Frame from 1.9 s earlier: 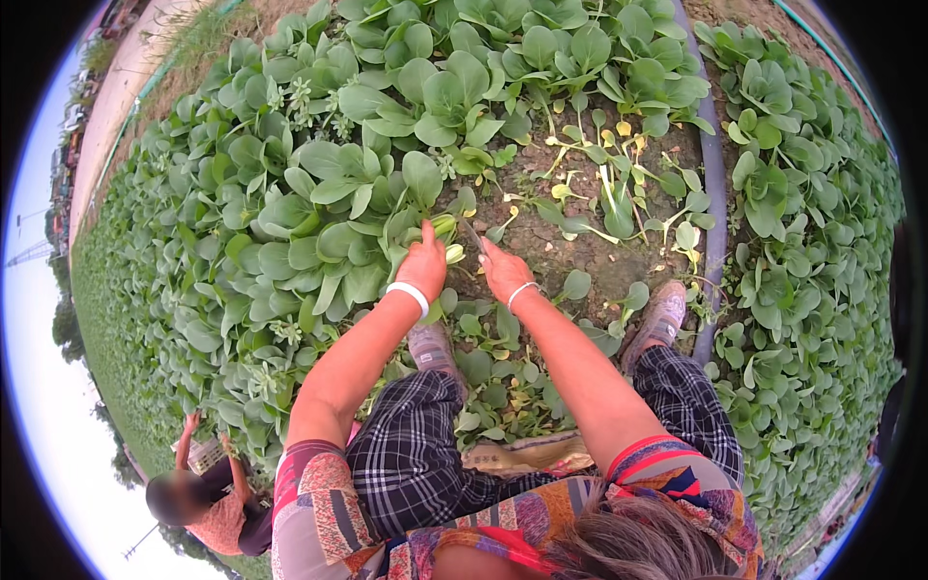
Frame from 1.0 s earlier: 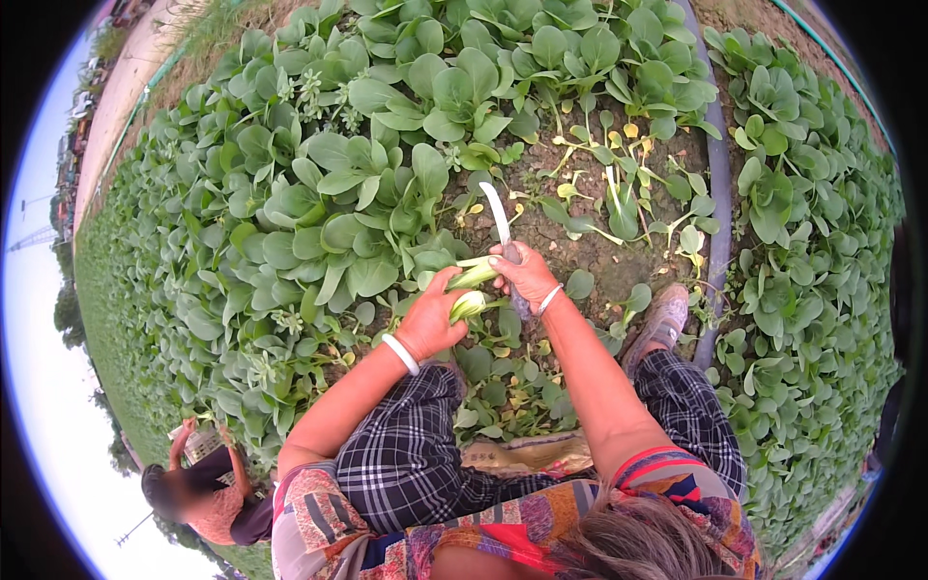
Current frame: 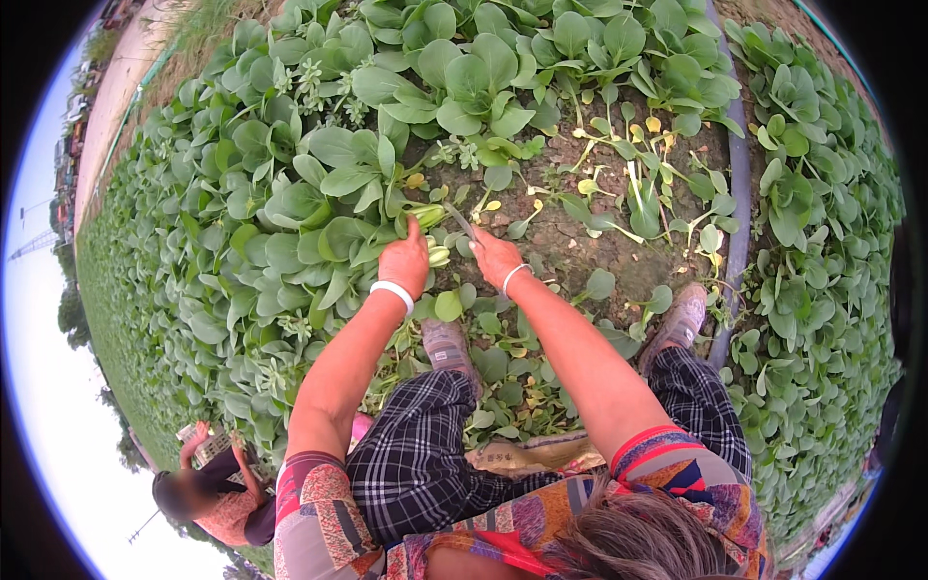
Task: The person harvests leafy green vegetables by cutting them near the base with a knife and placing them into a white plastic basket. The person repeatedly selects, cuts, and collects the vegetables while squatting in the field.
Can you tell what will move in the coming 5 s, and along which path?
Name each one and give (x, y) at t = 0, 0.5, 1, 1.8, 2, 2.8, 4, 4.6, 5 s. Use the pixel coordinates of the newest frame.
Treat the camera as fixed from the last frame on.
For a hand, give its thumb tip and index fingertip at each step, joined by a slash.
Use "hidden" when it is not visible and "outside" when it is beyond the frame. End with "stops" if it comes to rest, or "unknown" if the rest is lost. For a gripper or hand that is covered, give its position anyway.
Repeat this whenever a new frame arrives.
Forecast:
curved harvesting knife: (464, 225) (465, 250) (507, 228) (452, 229) (458, 222) (445, 239) (463, 255) (442, 245) (435, 247)
bunch of bok choy: (434, 252) (433, 255) (462, 305) (441, 256) (428, 239) (425, 254) (447, 298) (415, 273) (412, 272)
left hand: (410, 260)/(412, 242) (413, 269)/(416, 250) (455, 338)/(469, 298) (419, 263)/(420, 246) (405, 250)/(402, 229) (406, 268)/(406, 241) (446, 325)/(445, 282) (392, 284)/(391, 267) (392, 287)/(392, 267)
right hand: (473, 244)/(473, 227) (470, 269)/(473, 257) (491, 250)/(494, 242) (460, 244)/(458, 228) (465, 240)/(466, 223) (455, 253)/(454, 239) (465, 283)/(460, 271) (450, 261)/(449, 244) (445, 262)/(444, 247)

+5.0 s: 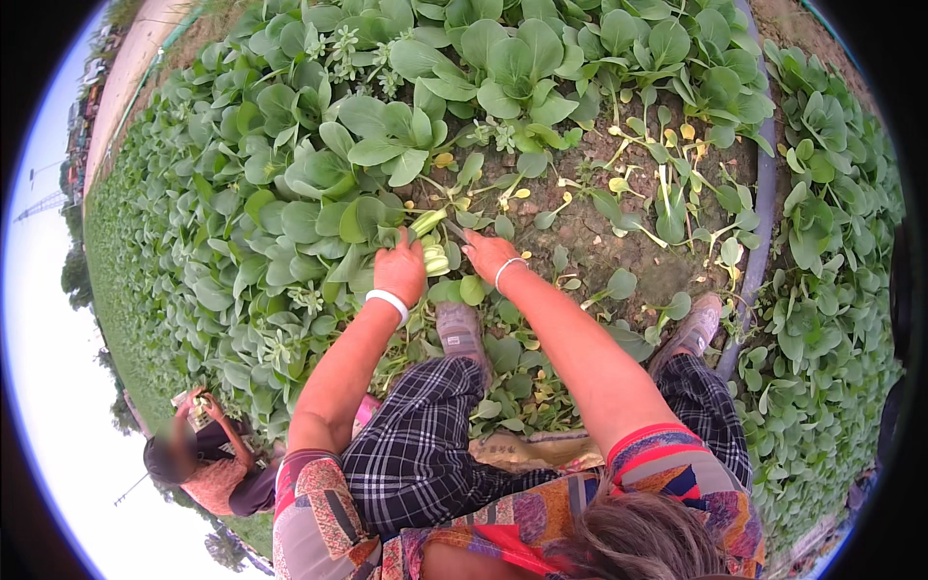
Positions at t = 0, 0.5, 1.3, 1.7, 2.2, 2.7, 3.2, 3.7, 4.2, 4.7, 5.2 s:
curved harvesting knife: (457, 231) (490, 218) outside (481, 543) (430, 562) outside outside (482, 567) outside (512, 514) (548, 418)
bunch of bok choy: (431, 254) (425, 284) outside (474, 558) (465, 547) (469, 576) (460, 565) (480, 568) (368, 579) (352, 423) (385, 439)
left hand: (409, 267)/(410, 247) (426, 320)/(422, 270) outside/(450, 570) (477, 578)/(493, 552) (484, 537)/(460, 498) outside/(496, 543) outside/(479, 541) outside/(497, 559) outside/(363, 568) (351, 415)/(354, 426) (353, 414)/(362, 405)
right hand: (465, 247)/(465, 231) (480, 259)/(487, 230) outside/(525, 569) (483, 554)/(478, 529) (462, 569)/(444, 563) outside/(460, 577) outside outside/(490, 541) outside/(378, 573) (498, 530)/(508, 486) (534, 443)/(543, 414)

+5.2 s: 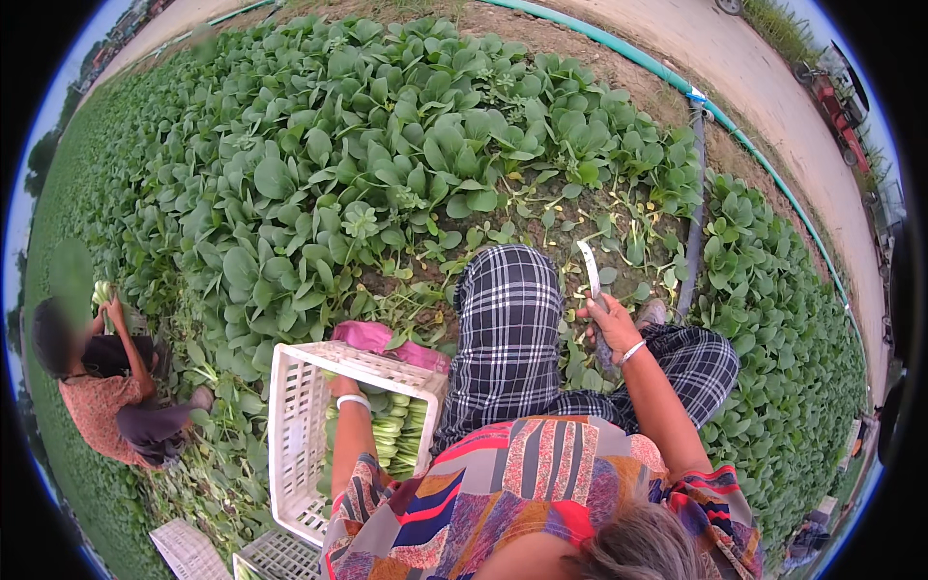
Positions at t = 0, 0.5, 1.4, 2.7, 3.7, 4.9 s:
curved harvesting knife: (594, 286) (531, 222) (490, 209) (534, 199) (521, 198) (519, 207)
bunch of bok choy: hidden hidden (454, 202) (518, 210) (478, 180) (481, 183)
left hand: (339, 354)/(339, 359) (371, 285)/(358, 253) (452, 220)/(451, 212) (521, 216)/(518, 184) (475, 185)/(478, 173) (472, 192)/(476, 182)
right hand: (587, 301)/(584, 296) (532, 231)/(529, 230) (498, 221)/(495, 213) (523, 209)/(523, 208) (521, 204)/(520, 199) (516, 214)/(515, 211)

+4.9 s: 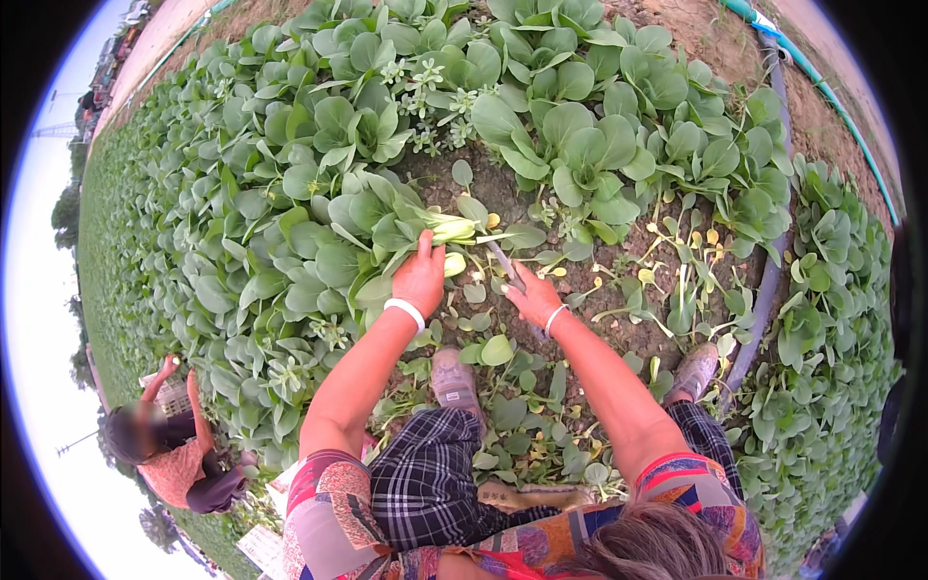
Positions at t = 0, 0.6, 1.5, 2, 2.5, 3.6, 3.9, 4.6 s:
curved harvesting knife: (508, 267) (527, 257) (472, 252) (486, 232) (446, 246) (433, 248) (429, 255) (505, 263)
bunch of bok choy: (442, 249) (455, 354) (437, 248) (440, 255) (419, 256) (412, 273) (416, 273) (447, 335)
left hand: (430, 269)/(435, 249) (462, 362)/(474, 321) (432, 266)/(435, 234) (426, 271)/(429, 248) (399, 267)/(399, 254) (395, 287)/(396, 270) (399, 285)/(399, 270) (438, 370)/(446, 325)
right hand: (502, 284)/(504, 271) (522, 299)/(525, 270) (468, 264)/(473, 248) (479, 262)/(484, 247) (452, 263)/(454, 250) (441, 261)/(443, 257) (440, 267)/(441, 268) (493, 306)/(489, 267)

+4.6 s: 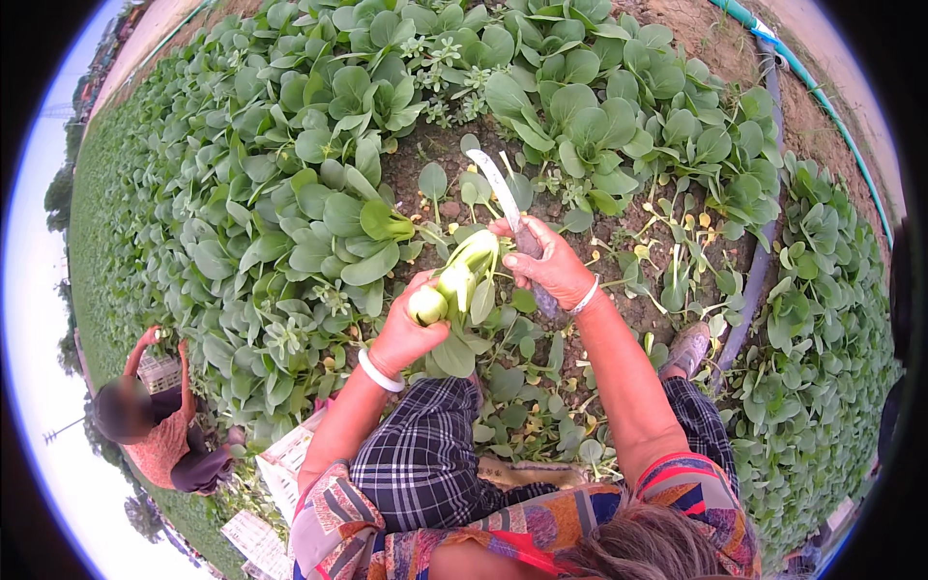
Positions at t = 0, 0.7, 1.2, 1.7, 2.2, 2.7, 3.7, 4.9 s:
curved harvesting knife: (515, 222) (540, 283) (649, 540) (638, 495) (632, 507) (668, 498) (634, 351) (534, 336)
bunch of bok choy: (455, 290) (437, 360) (510, 563) (541, 531) (550, 559) (551, 530) (306, 538) hidden
left hand: (445, 326)/(455, 281) (414, 392)/(432, 352) (500, 571)/(542, 534) (534, 535)/(566, 499) (550, 572)/(591, 528) (557, 525)/(578, 480) (287, 529)/(281, 517) (291, 442)/(269, 432)
right hand: (502, 261)/(498, 226) (558, 334)/(566, 308) (580, 573)/(605, 515) (584, 528)/(599, 484) (576, 543)/(589, 496) (607, 517)/(628, 499) (612, 381)/(619, 355) (526, 354)/(532, 343)

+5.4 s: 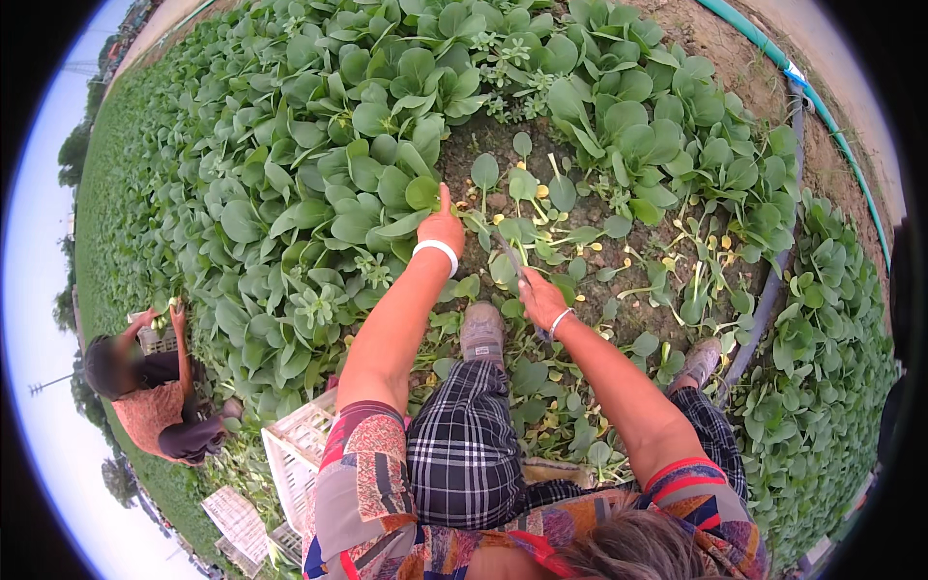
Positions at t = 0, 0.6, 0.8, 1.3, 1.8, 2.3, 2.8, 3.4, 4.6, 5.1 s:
curved harvesting knife: (515, 262) (470, 228) (470, 226) (500, 245) (481, 245) (438, 253) (443, 273) (477, 241) (422, 251) (424, 265)
bunch of bok choy: (420, 196) (423, 228) (427, 227) (434, 261) (438, 276) (421, 281) (419, 285) (455, 293) (404, 275) (407, 277)
left hand: (447, 237)/(448, 229) (434, 255)/(434, 239) (433, 255)/(434, 236) (447, 302)/(452, 271) (456, 291)/(454, 250) (408, 286)/(404, 267) (405, 299)/(401, 274) (449, 313)/(449, 270) (384, 273)/(384, 262) (383, 290)/(383, 274)
right hand: (520, 284)/(519, 268) (481, 240)/(479, 228) (479, 240)/(478, 231) (487, 268)/(493, 256) (469, 268)/(471, 257) (448, 266)/(446, 253) (449, 283)/(451, 273) (463, 268)/(464, 253) (429, 263)/(428, 259) (427, 280)/(426, 273)

